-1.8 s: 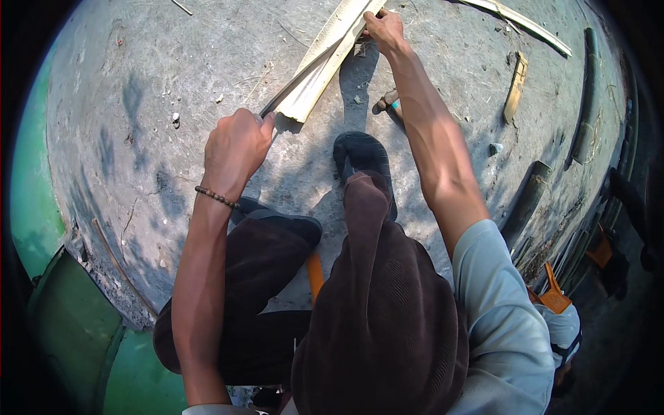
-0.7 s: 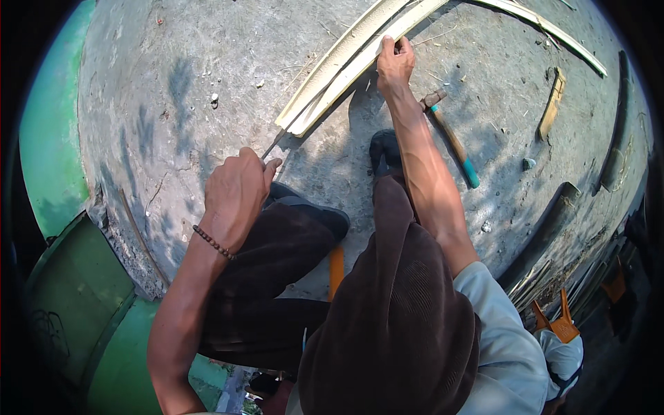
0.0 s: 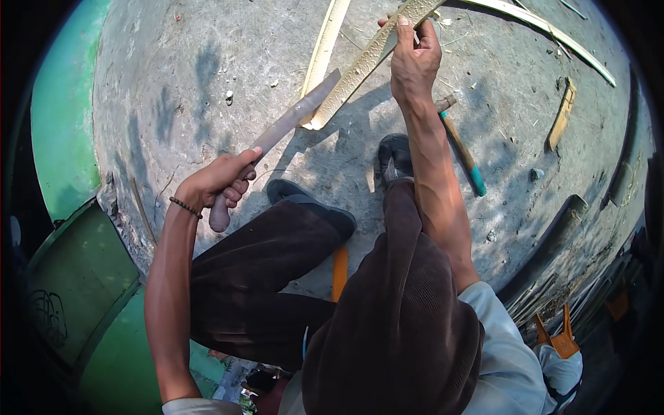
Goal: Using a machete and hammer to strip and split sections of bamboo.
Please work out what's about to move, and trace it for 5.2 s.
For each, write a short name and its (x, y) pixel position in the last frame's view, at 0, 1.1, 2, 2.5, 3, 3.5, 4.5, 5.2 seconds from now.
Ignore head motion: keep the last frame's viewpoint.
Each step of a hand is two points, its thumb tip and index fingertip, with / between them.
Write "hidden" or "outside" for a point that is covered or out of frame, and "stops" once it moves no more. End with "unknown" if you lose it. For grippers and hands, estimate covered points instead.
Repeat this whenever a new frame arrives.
machete: (273, 136) (316, 143) (314, 138) (305, 123) (332, 97) (353, 121) (483, 47) (456, 24)
narrow split bamboo strip: (407, 19) (468, 72) (470, 67) (475, 79) (475, 79) (475, 79) (468, 70) (458, 56)
left hand: (260, 146)/(243, 172) (294, 173)/(273, 200) (301, 168)/(289, 190) (295, 160)/(289, 184) (337, 143)/(335, 143) (343, 157)/(337, 153) (334, 113)/(336, 116) (295, 16)/(305, 18)
right hand: (404, 19)/(398, 14) (493, 139)/(495, 132) (469, 105)/(474, 90) (429, 126)/(431, 114) (319, 112)/(313, 125) (338, 144)/(337, 149) (459, 67)/(499, 44) (466, 91)/(500, 45)

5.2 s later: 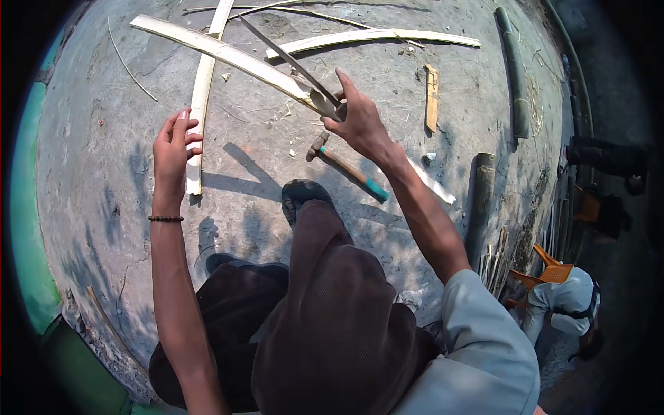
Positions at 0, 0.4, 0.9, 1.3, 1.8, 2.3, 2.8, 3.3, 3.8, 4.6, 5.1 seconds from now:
machete: (300, 71) (111, 133) (317, 125) (332, 128) (331, 141) (325, 127) (320, 115) (292, 153) (82, 244) (210, 160) (379, 182)
narrow split bamboo strip: (306, 95) (135, 176) (126, 251) (131, 242) (129, 264) (114, 272) (105, 282) (52, 272) hidden hidden (31, 234)
left hand: (184, 111)/(193, 110) (50, 193)/(57, 179) (80, 285)/(85, 277) (78, 287)/(84, 280) (84, 295)/(91, 288) (70, 288)/(75, 277) (68, 292)/(72, 279) (31, 261)/(33, 221) unknown
right hand: (326, 119)/(339, 69) (176, 181)/(152, 79) (332, 143)/(333, 120) (361, 150)/(349, 129) (345, 157)/(336, 135) (343, 143)/(336, 109) (355, 152)/(356, 113) (328, 194)/(325, 147) (231, 288)/(142, 190) (325, 226)/(297, 145) (384, 194)/(386, 173)

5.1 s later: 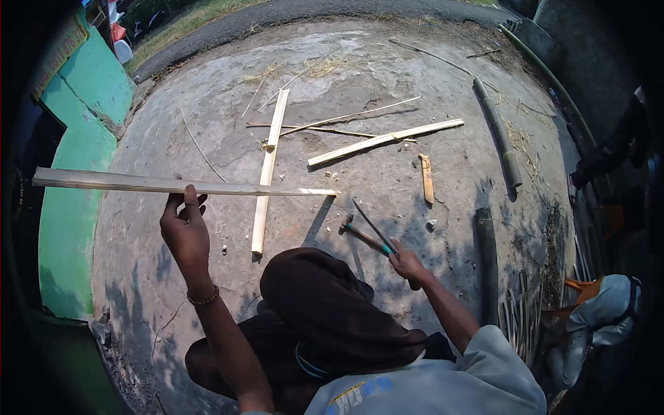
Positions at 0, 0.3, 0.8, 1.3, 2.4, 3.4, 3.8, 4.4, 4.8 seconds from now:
machete: (383, 239) (412, 268) (404, 268) stops
narrow split bamboo strip: (197, 188) (221, 165) (268, 140) (354, 147) (379, 182) stops
wide split bamboo strip: (269, 164) (269, 164) (269, 164) (269, 164) (264, 169) (272, 171) (271, 168) (276, 164) (269, 145)
left hand: (190, 185)/(191, 186) (189, 153)/(186, 150) (199, 112)/(195, 111) (324, 147)/(321, 152) (261, 262)/(250, 253) (271, 253)/(273, 255) (270, 246)/(282, 246) (277, 228)/(282, 232) (260, 187)/(271, 188)
right hand: (392, 252)/(393, 238) (410, 283)/(416, 282) (412, 296)/(421, 286) (416, 298)/(423, 292) (400, 289)/(405, 288) (408, 300)/(417, 293) (405, 296)/(416, 288) (403, 297)/(414, 285) (365, 205)/(362, 206)

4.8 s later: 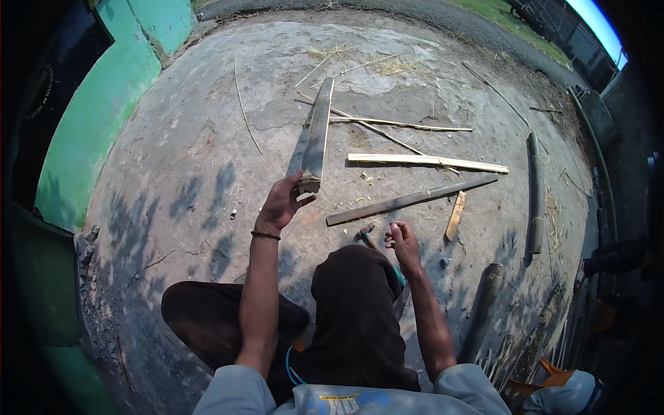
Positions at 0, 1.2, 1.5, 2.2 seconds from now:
wide split bamboo strip: (320, 127) (326, 180) (327, 178) (282, 158)
left hand: (296, 169)/(308, 174) (321, 191)/(308, 186) (324, 194)/(318, 194) (274, 172)/(276, 173)
right hand: (394, 223)/(390, 222) (348, 252)/(352, 257) (397, 322)/(412, 317) (407, 293)/(417, 286)

